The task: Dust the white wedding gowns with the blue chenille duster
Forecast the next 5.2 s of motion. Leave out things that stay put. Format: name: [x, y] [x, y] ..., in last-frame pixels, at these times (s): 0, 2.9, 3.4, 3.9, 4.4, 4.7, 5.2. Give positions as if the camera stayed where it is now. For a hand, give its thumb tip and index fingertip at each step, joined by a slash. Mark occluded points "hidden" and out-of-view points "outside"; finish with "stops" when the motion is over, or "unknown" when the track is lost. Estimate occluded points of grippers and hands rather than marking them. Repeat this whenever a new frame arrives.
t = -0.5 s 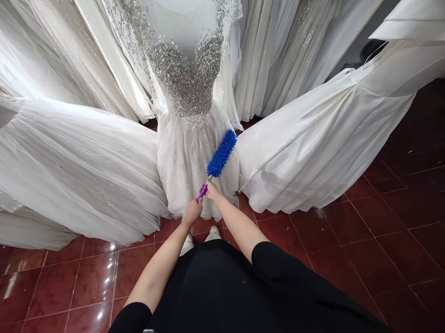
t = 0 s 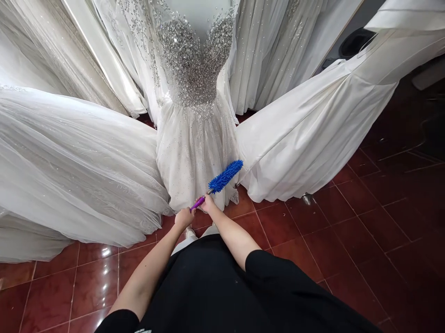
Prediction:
blue chenille duster with purple handle: [217, 184] [205, 223] [176, 183] [97, 185] outside outside outside
left hand: [195, 208]/[190, 213] [174, 242]/[169, 245] [163, 243]/[164, 246] [102, 248]/[116, 246] outside outside outside/[1, 210]
right hand: [206, 193]/[203, 195] [180, 226]/[178, 229] [157, 228]/[160, 227] [90, 232]/[99, 230] outside outside outside

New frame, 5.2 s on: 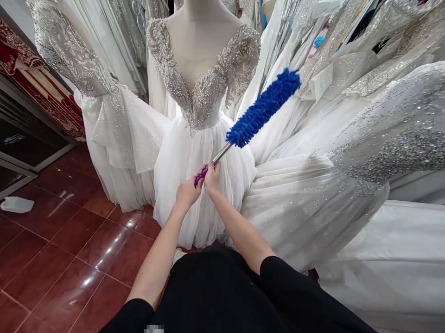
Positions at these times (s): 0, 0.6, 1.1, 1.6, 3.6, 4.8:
blue chenille duster with purple handle: [241, 132] [215, 136] [201, 120] [207, 148] [142, 96] [171, 137]
left hand: [201, 180]/[198, 181] [180, 180]/[179, 181] [172, 178]/[173, 171] [172, 189]/[172, 191] [154, 151]/[156, 161] unknown
right hand: [210, 160]/[210, 163] [188, 161]/[190, 165] [174, 157]/[176, 161] [179, 172]/[181, 175] [146, 135]/[150, 137] [160, 174]/[165, 176]

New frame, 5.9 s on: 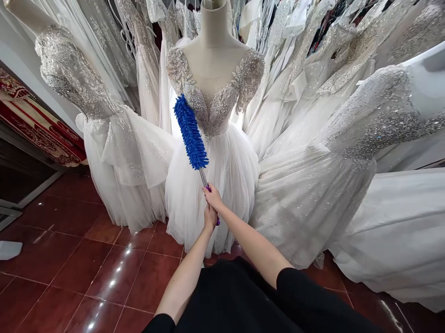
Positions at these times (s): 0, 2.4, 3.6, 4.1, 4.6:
blue chenille duster with purple handle: [198, 156] [225, 185] [257, 158] [264, 175] [268, 158]
left hand: [214, 199]/[216, 206] [209, 213]/[206, 217] [259, 179]/[261, 184] [258, 199]/[258, 208] [254, 196]/[253, 204]
right hand: [203, 188]/[206, 191] [211, 199]/[212, 202] [252, 171]/[255, 172] [256, 189]/[257, 191] [270, 153]/[270, 154]

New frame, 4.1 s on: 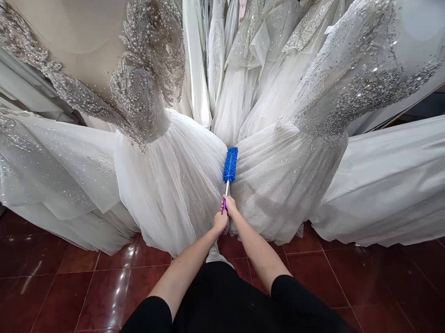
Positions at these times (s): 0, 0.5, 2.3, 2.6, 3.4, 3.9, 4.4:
blue chenille duster with purple handle: [229, 177] [227, 159] [202, 174] [198, 185] [196, 178] [197, 215] [184, 208]
left hand: [225, 209]/[227, 218] [218, 211]/[218, 220] unknown
right hand: [223, 195]/[224, 198] [229, 152]/[230, 153] [193, 198]/[196, 198] [187, 205]/[190, 206] [183, 206]/[187, 203] [188, 224]/[188, 226] [180, 232]/[182, 233]

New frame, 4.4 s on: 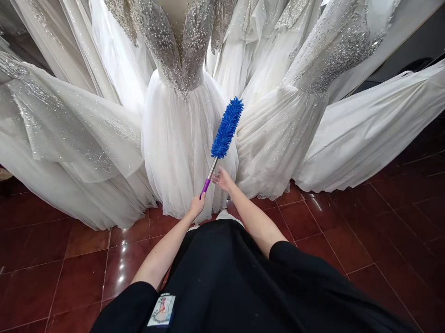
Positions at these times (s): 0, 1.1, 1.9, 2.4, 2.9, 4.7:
blue chenille duster with purple handle: [220, 148] [215, 123] [235, 166] [218, 146] [227, 172] [200, 172]
left hand: [204, 192]/[205, 200] [209, 166]/[209, 174] [225, 193]/[224, 200] [215, 182]/[216, 189] [219, 196]/[218, 203] [173, 206]/[172, 209]
right hand: [219, 167]/[220, 169] [213, 127]/[214, 129] unknown

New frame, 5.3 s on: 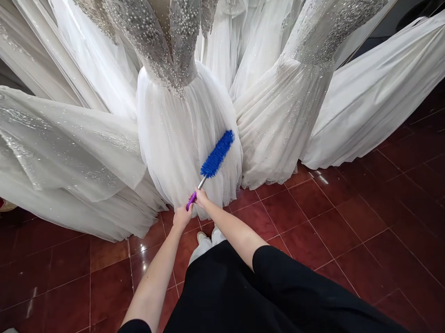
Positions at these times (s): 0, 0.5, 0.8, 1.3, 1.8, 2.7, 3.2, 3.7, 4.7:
blue chenille duster with purple handle: [209, 168] [223, 185] [207, 143] [206, 165] [208, 141] [212, 87] [213, 152] [211, 177] [167, 183]
left hand: [193, 203]/[191, 208] [207, 210]/[204, 214] [195, 194]/[195, 197] [187, 206]/[186, 210] [199, 198]/[200, 195] [245, 91]/[246, 90] [234, 143]/[235, 146] unknown
right hand: [195, 188]/[196, 189] [209, 196]/[211, 197] [195, 176]/[196, 177] [189, 189]/[191, 189] unknown

